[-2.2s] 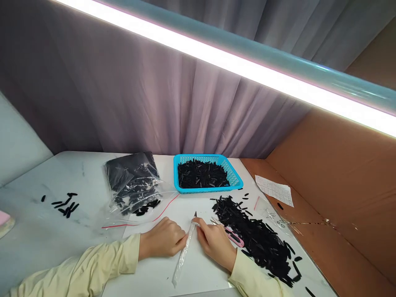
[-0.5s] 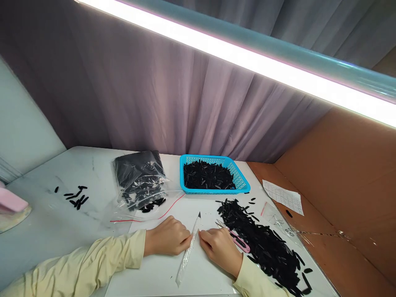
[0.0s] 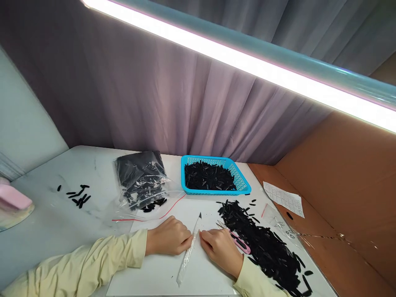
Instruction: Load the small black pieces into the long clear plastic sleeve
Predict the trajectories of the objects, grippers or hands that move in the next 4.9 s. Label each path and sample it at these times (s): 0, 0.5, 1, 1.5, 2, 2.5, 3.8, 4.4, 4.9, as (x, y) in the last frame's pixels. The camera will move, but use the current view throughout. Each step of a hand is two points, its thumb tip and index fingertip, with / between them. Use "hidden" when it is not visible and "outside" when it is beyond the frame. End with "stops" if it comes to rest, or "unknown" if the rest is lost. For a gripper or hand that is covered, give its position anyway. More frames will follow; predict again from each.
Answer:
small black strip: hidden hidden hidden (178, 228) (197, 191) (198, 197) (201, 200) (201, 196) (201, 195)
left hand: (190, 239)/(180, 244) (186, 200)/(186, 214) (186, 201)/(188, 225) (187, 197)/(186, 223) (197, 174)/(203, 174) (197, 185)/(203, 181) (195, 196)/(207, 182) (197, 189)/(207, 185) (199, 193)/(204, 179)
right hand: (204, 234)/(206, 247) (201, 227)/(205, 238) (183, 222)/(178, 223) (183, 222)/(183, 225) (202, 185)/(205, 195) (202, 189)/(205, 206) (205, 193)/(206, 207) (207, 192)/(207, 205) (206, 194)/(202, 193)

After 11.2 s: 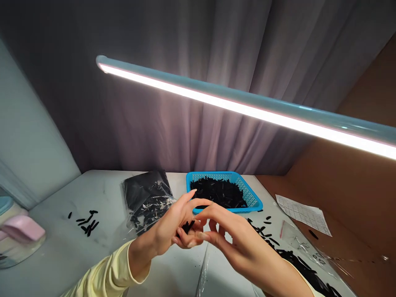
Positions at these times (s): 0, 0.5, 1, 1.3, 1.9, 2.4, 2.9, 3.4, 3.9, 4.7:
left hand: (196, 191)/(216, 209) (203, 204)/(196, 233) (198, 207)/(198, 231) (203, 209)/(190, 246) (198, 209)/(185, 236) (199, 211)/(188, 239) (197, 201)/(206, 216) (201, 202)/(201, 229) (200, 203)/(202, 248) (202, 209)/(186, 261)
right hand: (201, 230)/(190, 229) (192, 228)/(201, 236) (212, 203)/(216, 213) (211, 209)/(210, 214) (209, 216)/(208, 220) (212, 215)/(211, 211) (217, 189)/(221, 183) (190, 237)/(188, 234) (211, 209)/(212, 206) (210, 218)/(201, 205)

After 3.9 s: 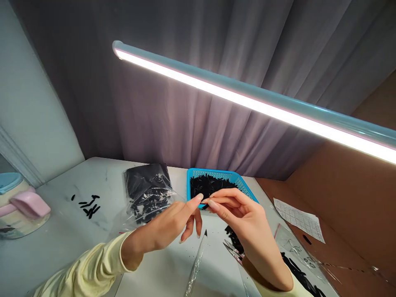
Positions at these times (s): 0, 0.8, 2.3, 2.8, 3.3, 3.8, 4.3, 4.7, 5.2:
small black strip: (204, 205) (205, 207) (200, 213) (202, 211) hidden hidden hidden hidden hidden
small black strip: hidden hidden hidden hidden (178, 218) (184, 227) (199, 207) stops
left hand: (201, 195)/(199, 238) (203, 201)/(183, 246) (202, 200)/(178, 228) (202, 203)/(179, 234) (193, 195)/(195, 201) (194, 199)/(195, 216) (197, 193)/(196, 221) (196, 199)/(182, 229) (200, 198)/(172, 219)
right hand: (211, 202)/(213, 200) (209, 210)/(202, 198) (205, 206)/(206, 235) (207, 207)/(208, 232) (224, 183)/(222, 180) (182, 234)/(180, 229) (203, 204)/(202, 207) (203, 203)/(202, 212) (199, 212)/(197, 203)

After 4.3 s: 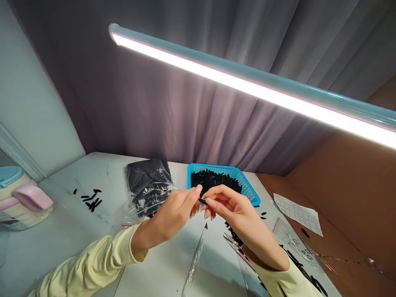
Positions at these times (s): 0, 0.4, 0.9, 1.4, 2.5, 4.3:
small black strip: (202, 200) (202, 201) (205, 201) (203, 201) (223, 194) hidden
left hand: (200, 187)/(199, 214) (199, 192)/(185, 222) (202, 192)/(175, 212) (204, 192)/(184, 227) (142, 252)/(132, 274) (137, 221)/(127, 238)
right hand: (207, 198)/(205, 200) (206, 196)/(205, 205) (203, 205)/(200, 197) (204, 203)/(209, 207) (220, 194)/(211, 190) (136, 171)/(141, 166)

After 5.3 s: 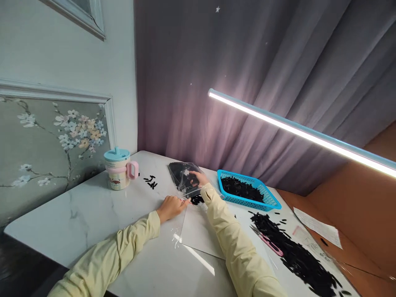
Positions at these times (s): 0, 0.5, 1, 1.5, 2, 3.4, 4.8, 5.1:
handful of black strips: (194, 180) (198, 191) (203, 205) (209, 223) (209, 224) (219, 226) stops
left hand: (190, 202)/(186, 205) (189, 204)/(181, 208) (191, 206)/(181, 215) (192, 196)/(195, 201) (200, 211)/(204, 205) (219, 204)/(218, 210) (237, 222)/(234, 228) (242, 231)/(234, 241)

